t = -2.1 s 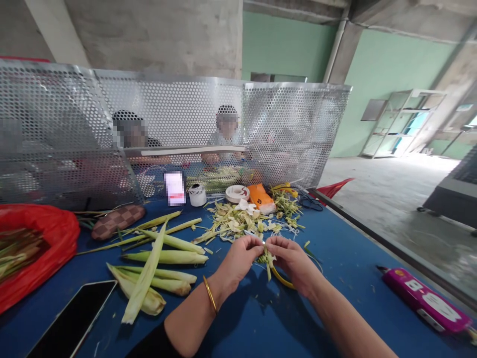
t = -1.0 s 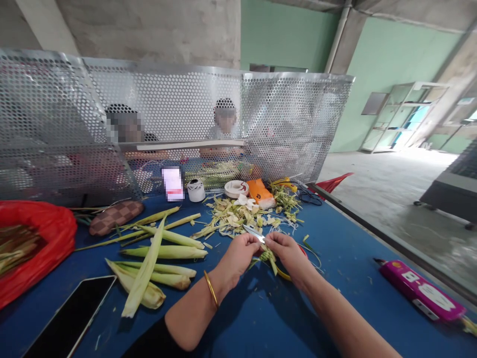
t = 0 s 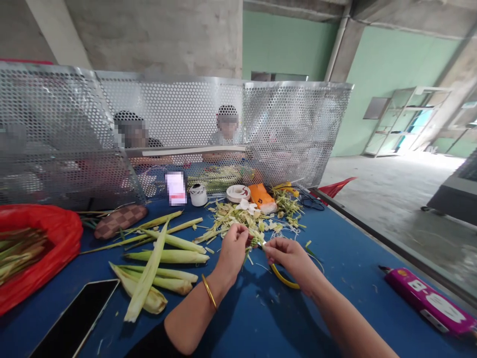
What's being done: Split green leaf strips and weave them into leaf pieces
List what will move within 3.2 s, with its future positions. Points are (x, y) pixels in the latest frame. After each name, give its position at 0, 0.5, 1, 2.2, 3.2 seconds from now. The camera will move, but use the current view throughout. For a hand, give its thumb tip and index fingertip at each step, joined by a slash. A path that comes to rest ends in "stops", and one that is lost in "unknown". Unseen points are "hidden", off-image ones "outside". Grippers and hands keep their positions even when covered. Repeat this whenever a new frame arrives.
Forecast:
small woven green leaf piece: (253, 238) (258, 242) (259, 242) (264, 251) (259, 244)
left hand: (253, 230)/(249, 234) (269, 244)/(262, 242) (269, 245)/(264, 246) (268, 242)/(269, 250) (269, 246)/(263, 243)
right hand: (261, 246)/(267, 253) (263, 245)/(266, 252) (263, 248)/(267, 253) (272, 250)/(273, 254) (269, 239)/(270, 240)

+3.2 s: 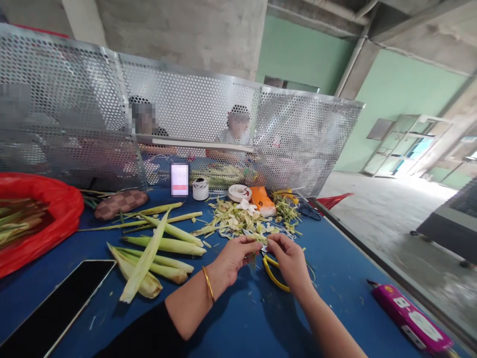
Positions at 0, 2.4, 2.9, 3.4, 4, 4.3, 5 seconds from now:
red and yellow handled scissors: (271, 263) (253, 288) (258, 283) (251, 306) stops
long pale green husk leaf: (146, 259) (146, 259) (146, 259) (146, 259) (171, 251) (192, 280) (202, 277)
right hand: (268, 240)/(268, 242) (266, 248)/(263, 245) (262, 249)/(259, 247) (260, 253)/(258, 251) (238, 263)/(237, 260) (189, 290)/(192, 293) (206, 295)/(213, 310)

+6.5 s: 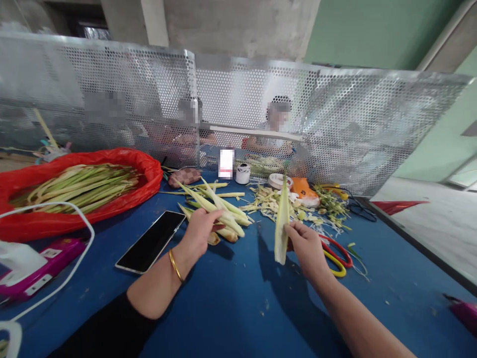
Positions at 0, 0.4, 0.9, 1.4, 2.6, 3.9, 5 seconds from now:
long pale green husk leaf: (282, 222) (269, 229) (245, 231) (257, 220) (257, 220) (301, 198) (271, 266)
left hand: (225, 212)/(226, 212) (246, 220)/(239, 209) (242, 218)/(241, 225) (224, 201)/(223, 208) (210, 199)/(200, 215) (250, 196)/(253, 173) (277, 245)/(275, 250)
right hand: (283, 225)/(285, 235) (271, 234)/(274, 245) (261, 243)/(267, 256) (288, 228)/(290, 235) (291, 227)/(289, 235) (313, 214)/(311, 218) (275, 234)/(281, 243)

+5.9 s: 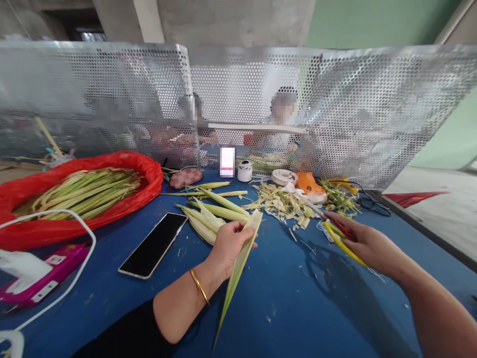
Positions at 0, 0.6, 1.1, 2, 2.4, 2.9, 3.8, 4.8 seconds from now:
red and yellow handled scissors: (334, 230) (301, 248) (300, 253) (299, 253) (300, 252) (304, 249) (282, 271) (282, 271)
long pale green husk leaf: (240, 262) (236, 256) (238, 265) (236, 268) (235, 269) (236, 266) (232, 254) (261, 268)
left hand: (256, 229)/(255, 232) (249, 224)/(248, 226) (260, 235)/(259, 235) (263, 240)/(262, 239) (261, 239)/(260, 239) (260, 236)/(260, 237) (244, 221)/(244, 223) (257, 226)/(255, 228)
right hand: (334, 239)/(322, 216) (293, 262)/(288, 240) (291, 267)/(284, 247) (290, 267)/(283, 251) (291, 267)/(286, 256) (296, 260)/(289, 243) (260, 228)/(262, 234) (258, 242)/(264, 254)

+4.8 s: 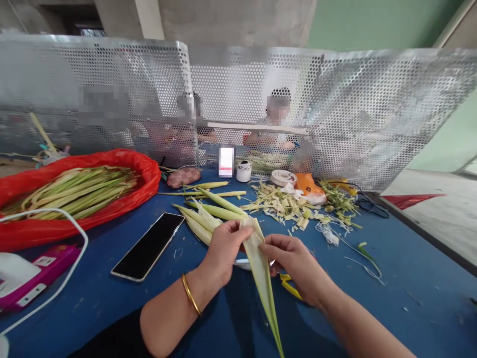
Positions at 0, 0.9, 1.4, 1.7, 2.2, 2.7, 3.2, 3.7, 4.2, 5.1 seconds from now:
long pale green husk leaf: (260, 271) (258, 257) (258, 258) (255, 253) (254, 254) (251, 251) (252, 258) (253, 264) (243, 260) (244, 261)
left hand: (256, 228)/(254, 230) (268, 236)/(270, 242) (265, 236)/(268, 240) (259, 230)/(262, 236) (266, 232)/(261, 244) (260, 231)/(255, 250) (267, 235)/(263, 250) (264, 233)/(263, 247) (256, 223)/(251, 238) (262, 233)/(256, 238)
right hand: (258, 244)/(263, 256) (263, 238)/(267, 250) (266, 239)/(265, 244) (267, 237)/(265, 241) (268, 230)/(266, 239) (264, 235)/(264, 246) (271, 227)/(277, 245) (267, 230)/(270, 248) (251, 249)/(253, 253) (249, 252)/(253, 261)

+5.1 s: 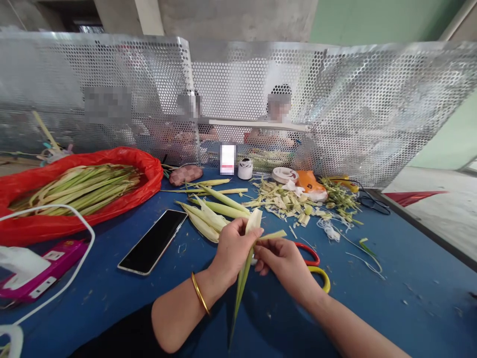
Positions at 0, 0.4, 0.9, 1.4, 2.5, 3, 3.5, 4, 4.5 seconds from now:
long pale green husk leaf: (247, 256) (249, 254) (268, 222) (262, 222) (264, 219) (266, 218) (258, 220) (262, 217) (258, 212)
left hand: (264, 229)/(258, 234) (266, 229)/(262, 234) (267, 235)/(264, 240) (262, 230)/(261, 240) (262, 229)/(260, 244) (262, 230)/(259, 243) (260, 229)/(255, 244) (262, 230)/(255, 243) (258, 228)/(252, 241)
right hand: (251, 247)/(255, 255) (260, 234)/(260, 244) (271, 227)/(270, 233) (261, 235)/(266, 243) (271, 232)/(274, 243) (261, 236)/(267, 248) (269, 234)/(274, 246) (259, 235)/(263, 248) (264, 233)/(267, 244)

